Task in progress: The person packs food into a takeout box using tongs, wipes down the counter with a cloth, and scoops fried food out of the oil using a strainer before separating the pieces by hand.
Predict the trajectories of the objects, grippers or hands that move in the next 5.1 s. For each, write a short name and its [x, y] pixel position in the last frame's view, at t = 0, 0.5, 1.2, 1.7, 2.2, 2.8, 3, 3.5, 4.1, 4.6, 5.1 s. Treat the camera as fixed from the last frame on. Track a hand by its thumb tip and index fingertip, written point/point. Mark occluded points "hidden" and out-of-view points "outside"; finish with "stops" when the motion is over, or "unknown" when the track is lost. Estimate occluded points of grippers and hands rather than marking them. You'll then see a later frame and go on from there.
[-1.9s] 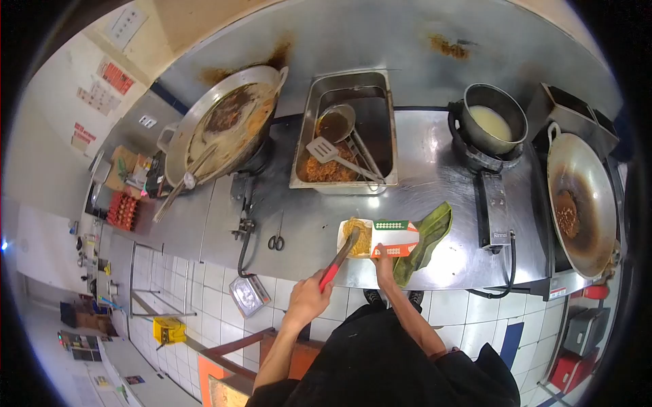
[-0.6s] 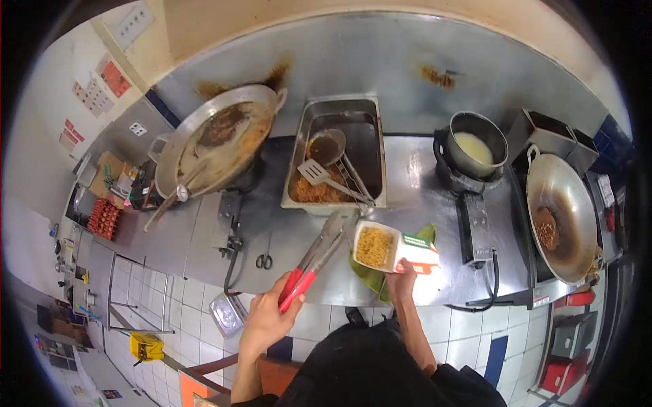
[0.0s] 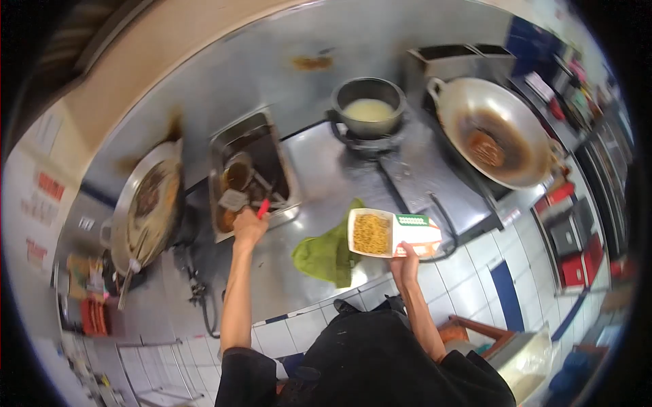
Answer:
white takeout box of noodles with green and orange lid: [393, 234] [477, 242] [577, 226] [559, 136] [574, 128] stops
metal tongs with red handle: [260, 207] [270, 195] stops
large long-handled mesh strainer: [142, 234] [142, 234] [142, 234] [142, 234] [142, 234] [142, 234] [142, 234] [142, 234] [130, 244] [115, 255] [90, 249]
bunch of fried food pieces: hidden hidden hidden hidden hidden hidden hidden hidden hidden [81, 267] [61, 263]
left hand: [269, 216]/[256, 218] [403, 179]/[393, 171] [583, 209]/[580, 213] [571, 136]/[567, 137] [552, 251]/[547, 252] [525, 257]/[518, 253] [476, 277]/[466, 271] [216, 400]/[205, 395] [265, 377]/[265, 376] [228, 369]/[230, 369] [211, 341]/[217, 340]
right hand: [404, 242]/[400, 233] [498, 243]/[489, 238] [592, 282]/[587, 281] [580, 285]/[575, 288] [578, 254]/[575, 255] [529, 252]/[527, 251] [471, 269]/[467, 267] [206, 339]/[213, 350] [117, 292]/[118, 296] [115, 299]/[120, 305] [104, 306]/[107, 308]

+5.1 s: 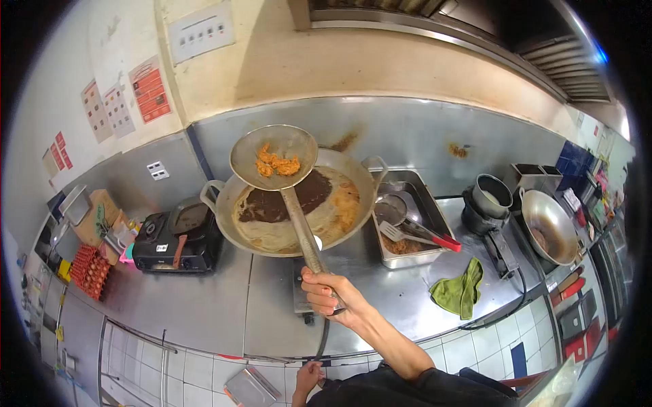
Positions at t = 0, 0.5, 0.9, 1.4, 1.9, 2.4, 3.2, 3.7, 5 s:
large long-handled mesh strainer: [287, 190] [390, 208] [448, 181] [465, 197] [456, 235] [545, 304] hidden hidden [428, 212]
bunch of fried food pieces: [276, 163] [409, 175] [467, 153] [471, 176] [462, 218] [466, 231] [466, 231] [466, 231] [429, 187]
left hand: [319, 365]/[322, 365] [322, 332]/[321, 330] [307, 331]/[303, 325] [306, 321]/[310, 324] [340, 324]/[338, 326] [423, 371]/[411, 366] [448, 378]/[445, 376] [480, 379]/[479, 377] [413, 202]/[410, 204]
right hand: [311, 275]/[318, 279] [427, 290]/[429, 289] [476, 264]/[474, 264] [466, 260]/[468, 261] [437, 274]/[432, 280] [515, 384]/[507, 377] unknown

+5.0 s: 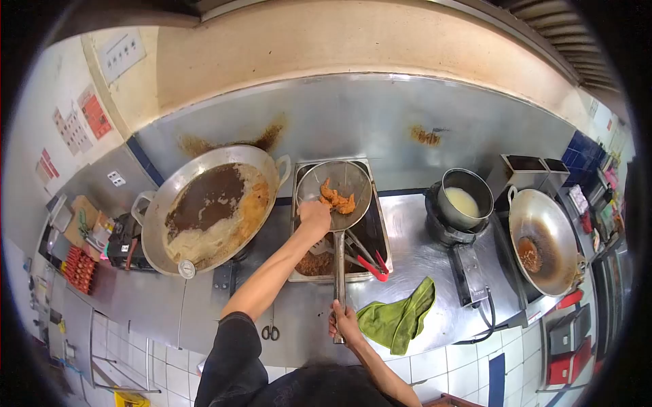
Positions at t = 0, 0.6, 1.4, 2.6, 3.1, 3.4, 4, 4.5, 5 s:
large long-handled mesh strainer: [338, 232] [355, 229] [354, 228] [357, 226] [355, 226] [355, 224] [351, 225] [349, 224] [343, 226]
bunch of fried food pieces: [338, 199] [362, 194] [360, 193] [367, 189] [364, 190] [357, 191] [352, 192] [346, 194] [336, 198]
black kitchen knife: hidden hidden hidden [303, 174] [309, 195] hidden hidden hidden hidden
left hand: [322, 216]/[320, 217] [335, 211]/[332, 211] [321, 208]/[317, 207] [326, 181]/[322, 179] [334, 194]/[330, 192] [324, 202]/[322, 204] [324, 200]/[322, 201] [321, 221]/[318, 221] [317, 214]/[316, 212]
right hand: [335, 300]/[329, 308] [350, 300]/[347, 309] stops

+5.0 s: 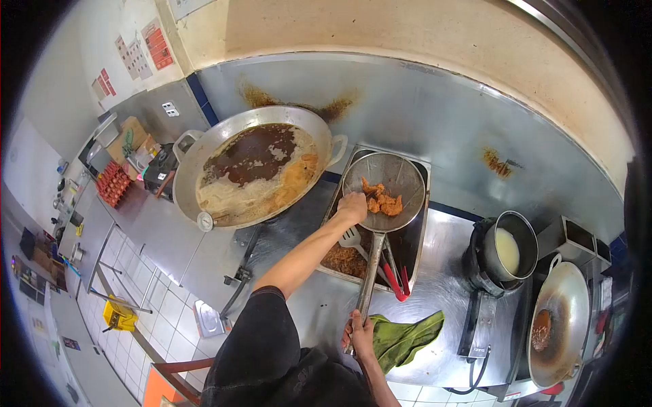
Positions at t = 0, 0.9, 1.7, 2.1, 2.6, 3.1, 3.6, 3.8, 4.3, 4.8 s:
large long-handled mesh strainer: [379, 233] [369, 232] [363, 231] [364, 230] [370, 229] [377, 227] [313, 162] [242, 180] [208, 203] [205, 204]
bunch of fried food pieces: [382, 200] [368, 202] [362, 199] [366, 198] [372, 200] [376, 193] [295, 118] [223, 151] [191, 181] [193, 178]
black kitchen knife: hidden [355, 198] hidden hidden hidden [335, 213] [291, 306] [275, 307] [246, 310] [253, 309]
left hand: [358, 208]/[358, 205] [347, 212]/[347, 209] [349, 208]/[350, 207] [353, 208]/[353, 211] [354, 210]/[353, 212] [326, 226]/[328, 224] [281, 325]/[286, 320] [268, 329]/[273, 323] [245, 333]/[248, 326] [250, 325]/[254, 323]

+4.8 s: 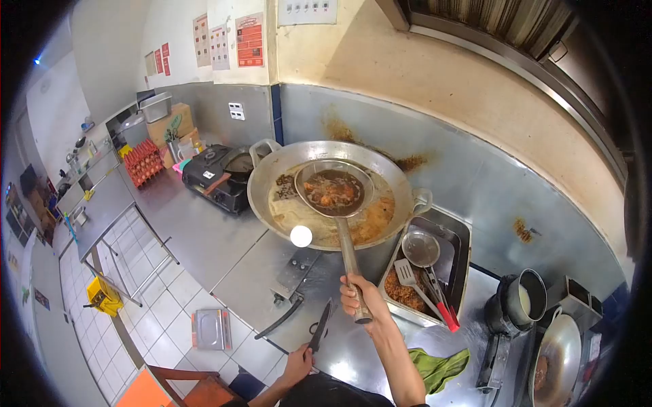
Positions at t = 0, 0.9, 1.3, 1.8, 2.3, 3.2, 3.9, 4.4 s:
black kitchen knife: [319, 332] [349, 330] [347, 335] stops
left hand: [310, 347]/[312, 346] [339, 340]/[338, 338] [272, 303]/[268, 301] [277, 302]/[275, 302] [278, 304]/[274, 301] [308, 358]/[307, 356] [284, 387]/[280, 388] [284, 377]/[283, 378]
right hand: [350, 274]/[344, 280] [353, 271]/[344, 277] [352, 270]/[343, 275] [351, 265]/[342, 271] [350, 251]/[343, 258] [351, 257]/[343, 263] [350, 256]/[342, 262] [351, 264]/[343, 269]

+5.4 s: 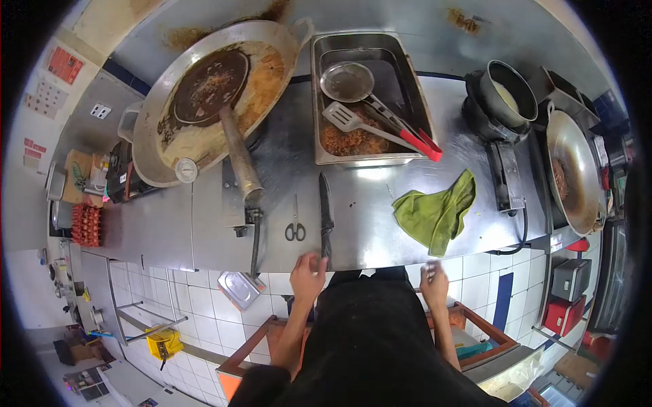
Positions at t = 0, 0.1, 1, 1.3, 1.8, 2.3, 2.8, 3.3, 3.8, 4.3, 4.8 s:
yellow trash bin lid: hidden hidden hidden hidden [507, 387] [507, 387] [507, 387] [502, 388] outside [511, 393] hidden
small pale scrap: hidden hidden hidden hidden hidden [563, 327] [549, 380] hidden hidden hidden hidden
left hand: [321, 259]/[315, 258] [333, 249]/[322, 244] [428, 235]/[427, 222] [407, 241]/[406, 239] [458, 220]/[458, 215] [562, 324]/[561, 324] [553, 377]/[550, 378] [516, 385]/[519, 382] outside [519, 363]/[516, 363] [499, 322]/[496, 322]
right hand: [423, 269]/[428, 264] [434, 246]/[453, 231] [456, 221]/[459, 218] [473, 217]/[475, 209] [486, 223]/[482, 221] [564, 330]/[563, 329] [552, 377]/[551, 378] [524, 350]/[523, 349] [508, 385]/[505, 384] [515, 314]/[512, 309] [498, 282]/[495, 282]

